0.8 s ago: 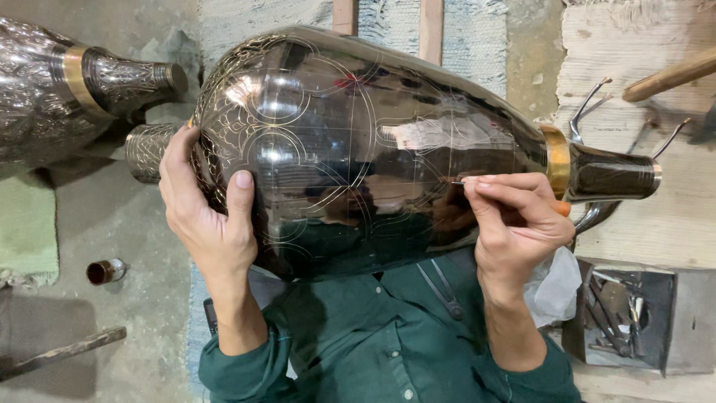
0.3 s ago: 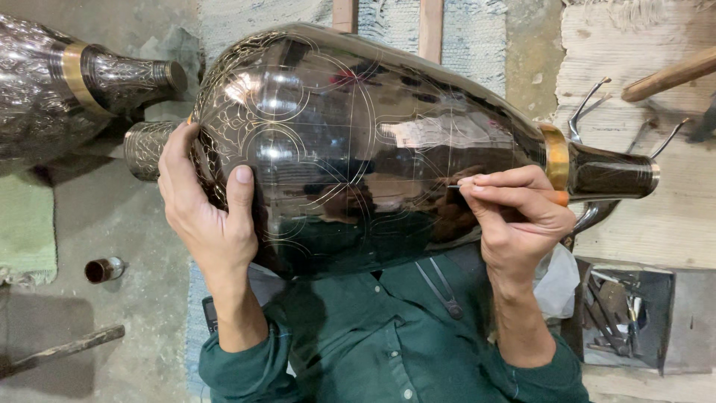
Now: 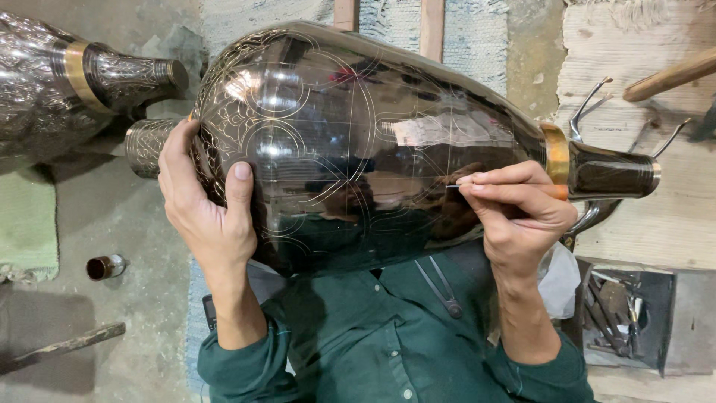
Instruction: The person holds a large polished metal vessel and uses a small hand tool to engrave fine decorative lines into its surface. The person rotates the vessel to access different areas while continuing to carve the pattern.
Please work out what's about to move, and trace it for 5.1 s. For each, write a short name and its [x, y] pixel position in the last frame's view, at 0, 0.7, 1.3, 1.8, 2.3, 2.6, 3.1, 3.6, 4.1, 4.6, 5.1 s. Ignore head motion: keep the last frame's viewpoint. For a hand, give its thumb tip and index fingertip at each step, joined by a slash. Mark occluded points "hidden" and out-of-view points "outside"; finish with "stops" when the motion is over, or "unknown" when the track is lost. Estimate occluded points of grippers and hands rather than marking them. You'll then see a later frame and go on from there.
orange-handled engraving tool: [509, 189] [504, 189] [505, 189] [504, 188] [508, 186] [507, 185] [511, 185] [521, 148] [522, 153] [519, 155] [514, 154]
right hand: [462, 184]/[474, 186] [461, 191]/[469, 195] [461, 193]/[469, 199] [464, 198]/[467, 202] [465, 201]/[467, 205] [465, 201]/[467, 205] [470, 199]/[477, 201] [480, 142]/[492, 142] [483, 141]/[493, 145] [474, 144]/[484, 146] [468, 144]/[478, 148]

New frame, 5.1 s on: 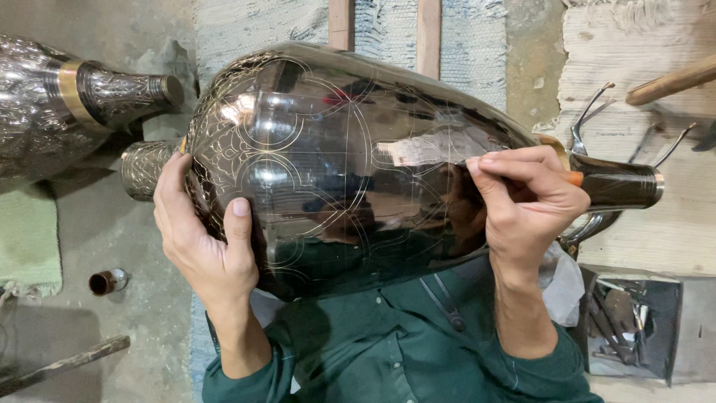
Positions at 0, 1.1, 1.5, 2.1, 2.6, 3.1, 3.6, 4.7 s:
large polished dark metal vase with partial engraving: [362, 171] [360, 168] [359, 168] [358, 169] [356, 167] [354, 167] [357, 168] [377, 176]
orange-handled engraving tool: [521, 171] [516, 169] [513, 170] [512, 170] [511, 170] [511, 169] [514, 170] [690, 198]
left hand: [245, 195]/[186, 163] [244, 192]/[185, 159] [242, 189]/[184, 157] [242, 189]/[184, 157] [242, 188]/[182, 156] [242, 187]/[184, 157] [242, 186]/[183, 156] [225, 250]/[188, 197]
right hand: [473, 160]/[483, 165] [465, 167]/[476, 172] [462, 170]/[475, 176] [464, 175]/[475, 178] [463, 174]/[474, 180] [464, 179]/[476, 181] [464, 182]/[478, 183] [615, 234]/[638, 178]

